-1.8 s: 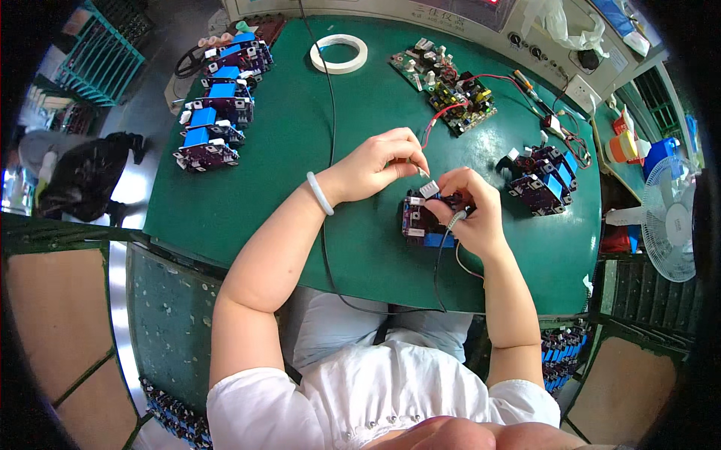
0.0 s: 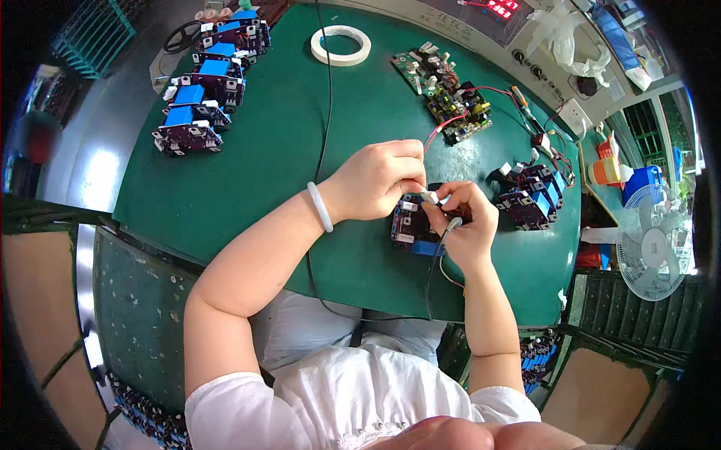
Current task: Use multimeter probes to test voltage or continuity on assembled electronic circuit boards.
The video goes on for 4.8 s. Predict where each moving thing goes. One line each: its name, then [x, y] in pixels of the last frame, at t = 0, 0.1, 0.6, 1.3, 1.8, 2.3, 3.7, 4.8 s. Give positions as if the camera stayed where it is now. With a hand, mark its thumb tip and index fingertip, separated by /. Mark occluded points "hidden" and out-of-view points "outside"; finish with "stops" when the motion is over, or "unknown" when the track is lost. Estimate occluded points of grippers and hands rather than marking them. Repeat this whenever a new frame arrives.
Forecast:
gray test probe with black cable: [455, 222] [454, 222] [554, 322] [510, 245] [482, 221] [473, 219] [472, 232] [481, 237]
red power lead with white connector: [428, 142] [430, 141] [417, 152] stops
yellow lead with white alligator clip: hidden hidden [475, 272] [392, 245] [386, 227] [388, 232] [393, 221] [389, 223]
left hand: [418, 192]/[416, 185] [416, 191]/[417, 185] [454, 282]/[473, 258] [385, 237]/[400, 238] [384, 220]/[394, 220] [386, 228]/[396, 226] [391, 221]/[392, 212] [392, 223]/[394, 216]
right hand: [427, 208]/[447, 207] [425, 208]/[444, 206] [576, 332]/[540, 289] [562, 223]/[492, 227] [520, 194]/[465, 214] [486, 205]/[456, 217] [452, 223]/[456, 224] [458, 220]/[468, 235]

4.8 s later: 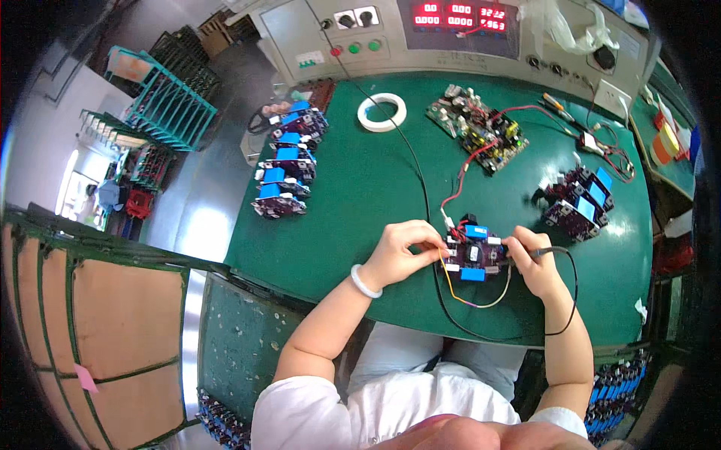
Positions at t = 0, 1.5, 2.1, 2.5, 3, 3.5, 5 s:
gray test probe with black cable: [532, 254] [482, 247] [486, 248] [490, 251] [490, 248] [533, 243] [504, 250]
red power lead with white connector: [456, 191] [456, 191] [456, 191] [456, 191] [456, 191] [456, 191] [433, 175]
yellow lead with white alligator clip: [440, 254] [445, 249] [440, 252] [444, 254] [444, 251] [447, 263] [483, 303]
left hand: [443, 254]/[443, 248] [444, 254]/[440, 248] [444, 253]/[438, 246] [446, 255]/[440, 248] [445, 253]/[440, 247] [435, 276]/[431, 266] [424, 192]/[429, 181]
right hand: [506, 242]/[520, 255] [469, 252]/[471, 245] [472, 249]/[477, 251] [474, 253]/[480, 254] [473, 249]/[480, 253] [529, 224]/[513, 233] [499, 283]/[495, 226]

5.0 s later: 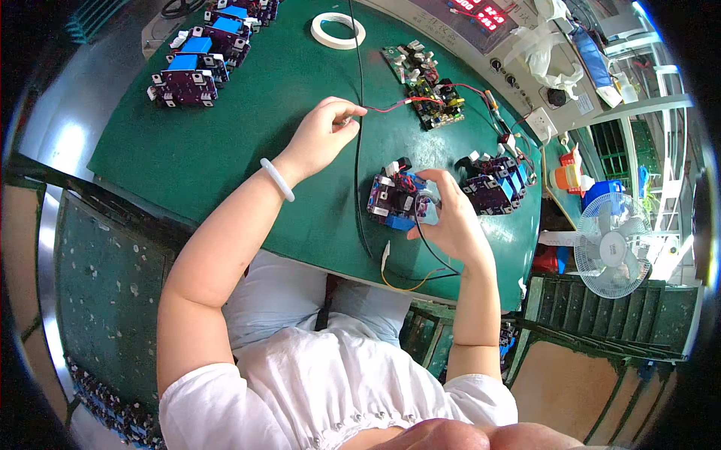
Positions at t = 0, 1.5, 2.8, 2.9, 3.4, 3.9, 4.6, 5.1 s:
purple circuit board with blue capacitors: [397, 200] [414, 204] [470, 211] [479, 206] [484, 203] [492, 195] [492, 202] [492, 202]
purple circuit board with blue capacitors: [182, 83] [182, 83] [182, 83] [182, 83] [182, 83] [182, 83] [176, 105] [183, 138]
gray test probe with black cable: [426, 204] [455, 210] [490, 245] [492, 242] [481, 227] [482, 215] [452, 275] [448, 285]
red power lead with white connector: [373, 110] [383, 124] stops
left hand: [356, 124]/[362, 115] [398, 188]/[407, 166] [434, 205]/[449, 192] [445, 193]/[460, 177] [445, 187]/[478, 168] [461, 181]/[488, 163] [188, 141]/[170, 107] [192, 156]/[172, 146]
right hand: [412, 234]/[423, 179] [433, 196]/[437, 191] [473, 228]/[481, 222] [478, 224]/[486, 220] [473, 222]/[504, 212] [480, 213]/[509, 205] [439, 244]/[449, 243] [439, 250]/[446, 251]

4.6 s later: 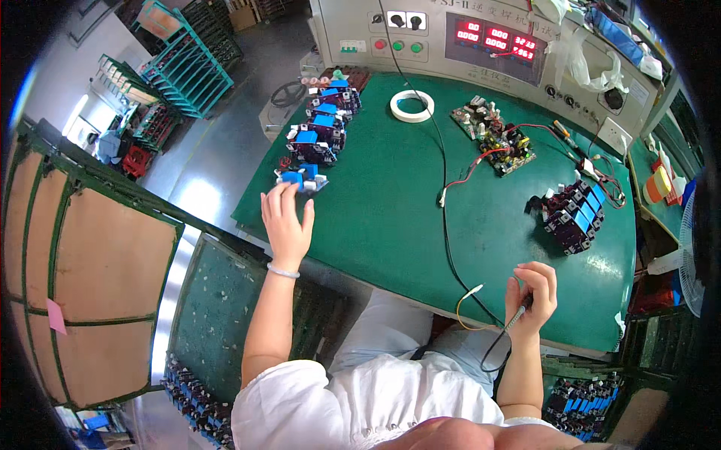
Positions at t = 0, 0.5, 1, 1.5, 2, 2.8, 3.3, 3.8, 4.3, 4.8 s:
purple circuit board with blue capacitors: [300, 180] [308, 203] [348, 200] [494, 236] [490, 236] [478, 230] [481, 231] stops
gray test probe with black cable: [524, 306] [521, 316] [521, 325] [512, 323] [506, 251] [487, 235] [513, 229] [509, 233] [511, 231] [536, 219]
red power lead with white connector: [460, 181] [460, 181] [460, 181] [460, 181] [463, 185] [468, 170] [472, 172] [470, 170] [478, 174] [464, 174]
yellow lead with white alligator clip: [472, 291] [472, 291] [472, 291] [472, 291] [472, 291] [472, 291] [472, 291] [472, 291] [472, 291] [461, 304]
left hand: [313, 205]/[295, 181] [316, 216]/[300, 208] [347, 223]/[342, 212] [486, 263]/[495, 246] [434, 203]/[447, 197] [457, 200]/[459, 195] [468, 200]/[470, 195] [467, 202]/[466, 197] [475, 209]/[471, 205] [451, 313]/[468, 290]
right hand: [513, 277]/[518, 274] [513, 283]/[516, 282] [512, 295]/[519, 293] [503, 300]/[510, 292] [495, 265]/[502, 213] [478, 221]/[485, 211] [490, 218]/[493, 208] [490, 220]/[490, 210] [485, 224]/[489, 214] [506, 206]/[521, 190]

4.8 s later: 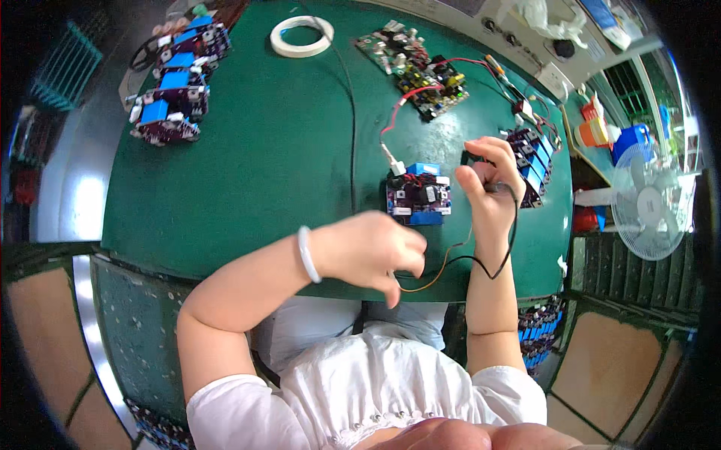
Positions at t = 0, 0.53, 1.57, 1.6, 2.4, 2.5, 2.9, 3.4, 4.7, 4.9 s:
gray test probe with black cable: [491, 187] [486, 195] [469, 196] [469, 196] [478, 197] [476, 194] [465, 191] [468, 195] [474, 198] [468, 197]
yellow lead with white alligator clip: [395, 279] [377, 228] [365, 203] [364, 203] [355, 195] [357, 195] [362, 193] [378, 196] [373, 198] [373, 199]
left hand: [394, 305]/[409, 274] [386, 232]/[398, 228] [374, 204]/[383, 199] [374, 203]/[384, 197] [370, 200]/[377, 192] [371, 200]/[377, 192] [372, 202]/[377, 193] [382, 202]/[380, 194] stops
right hand: [451, 169]/[468, 147] [512, 161]/[468, 170] [477, 166]/[445, 190] [477, 166]/[445, 190] [468, 180]/[452, 200] [452, 186]/[450, 191] [442, 187]/[451, 189] [443, 187]/[452, 191] [450, 188]/[461, 199] [444, 188]/[456, 200]

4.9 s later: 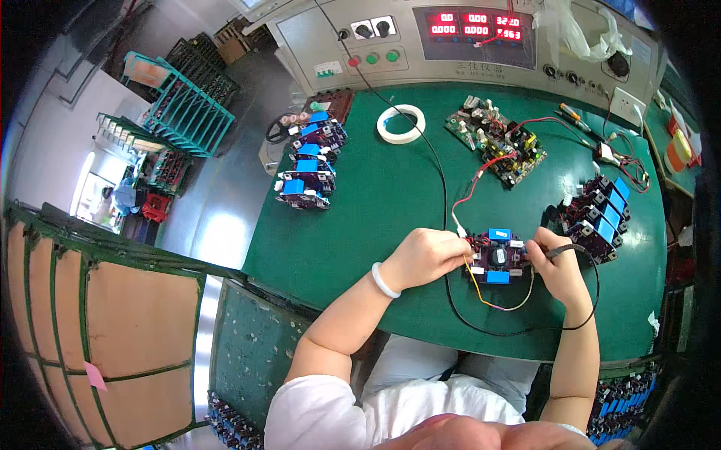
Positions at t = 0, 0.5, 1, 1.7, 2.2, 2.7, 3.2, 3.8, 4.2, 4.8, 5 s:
gray test probe with black cable: [550, 253] [537, 247] [508, 253] [507, 255] [513, 253] [513, 253] [544, 239] [498, 266] [500, 269] [515, 292] [511, 291]
red power lead with white connector: [465, 198] [465, 198] [465, 198] [465, 198] [465, 198] [465, 198] [465, 198] [465, 197] [449, 172] [462, 194] [462, 194]
yellow lead with white alligator clip: [466, 259] [463, 252] [466, 254] [466, 256] [467, 253] [467, 254] [468, 249] [432, 308] stops
left hand: [469, 263]/[467, 255] [467, 261]/[463, 251] [465, 262]/[464, 254] [472, 264]/[467, 255] [471, 261]/[467, 251] [472, 263]/[467, 253] [475, 258]/[472, 249] [461, 207]/[458, 197] [440, 180]/[443, 172] [470, 255]/[475, 244] [468, 269]/[470, 263]
right hand: [527, 246]/[539, 257] [515, 245]/[525, 250] [490, 253]/[497, 250] [491, 253]/[497, 250] [497, 251]/[502, 255] [496, 254]/[503, 256] [521, 238]/[522, 252] [484, 248]/[481, 228] [484, 249]/[479, 234] [497, 291]/[502, 262] [503, 282]/[507, 264]

